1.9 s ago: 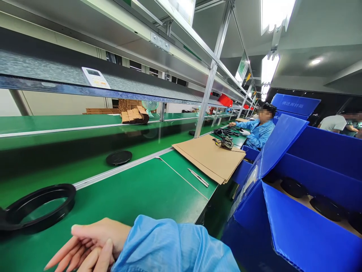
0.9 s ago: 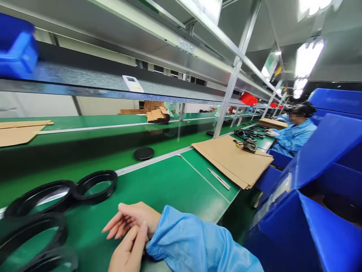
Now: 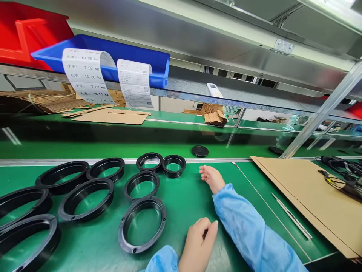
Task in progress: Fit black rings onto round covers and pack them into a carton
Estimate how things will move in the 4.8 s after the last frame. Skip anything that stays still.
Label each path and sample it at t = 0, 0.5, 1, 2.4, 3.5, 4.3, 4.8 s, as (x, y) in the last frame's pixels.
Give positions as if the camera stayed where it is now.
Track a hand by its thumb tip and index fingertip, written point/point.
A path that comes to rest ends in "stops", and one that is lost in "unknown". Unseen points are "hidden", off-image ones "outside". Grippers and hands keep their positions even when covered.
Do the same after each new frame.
round black vent cover: (200, 151) (199, 152) (203, 154) (194, 206) (198, 210) (196, 198) (174, 164)
right hand: (202, 163)/(200, 169) (204, 150)/(204, 153) (210, 153)/(211, 156) (208, 202)/(198, 195) (218, 194)/(203, 193) (190, 209)/(190, 175) (166, 175)/(172, 156)

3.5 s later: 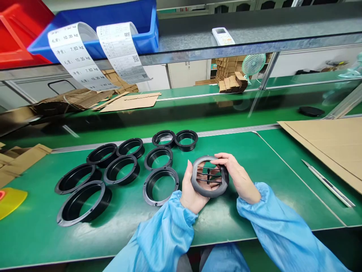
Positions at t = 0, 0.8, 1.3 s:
round black vent cover: (210, 177) (201, 168) (182, 139)
left hand: (190, 160)/(208, 160) (185, 163)/(200, 155) (206, 189)/(205, 172)
right hand: (228, 162)/(212, 163) (201, 176)/(199, 147) (179, 149)/(182, 131)

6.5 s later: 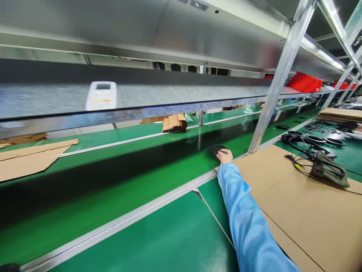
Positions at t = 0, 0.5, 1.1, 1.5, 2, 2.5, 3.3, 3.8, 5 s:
round black vent cover: (217, 150) (126, 237) hidden hidden hidden hidden hidden hidden hidden
right hand: (218, 147)/(220, 150) (145, 251)/(156, 233) unknown

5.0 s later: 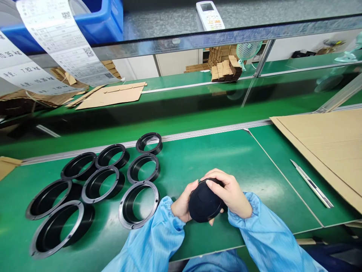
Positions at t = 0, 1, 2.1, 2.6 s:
left hand: (197, 181)/(220, 195) (198, 181)/(219, 195) (198, 180)/(221, 190) (197, 180)/(218, 181)
right hand: (206, 183)/(202, 184) (205, 180)/(202, 183) (208, 176)/(205, 182) (225, 161)/(215, 168)

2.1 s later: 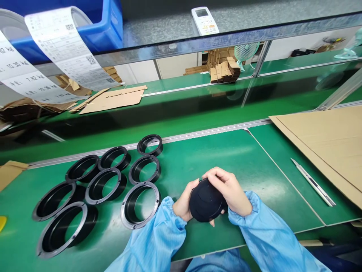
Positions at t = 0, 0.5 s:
left hand: (198, 180)/(220, 189) (196, 179)/(217, 180)
right hand: (207, 176)/(205, 181) (223, 161)/(214, 168)

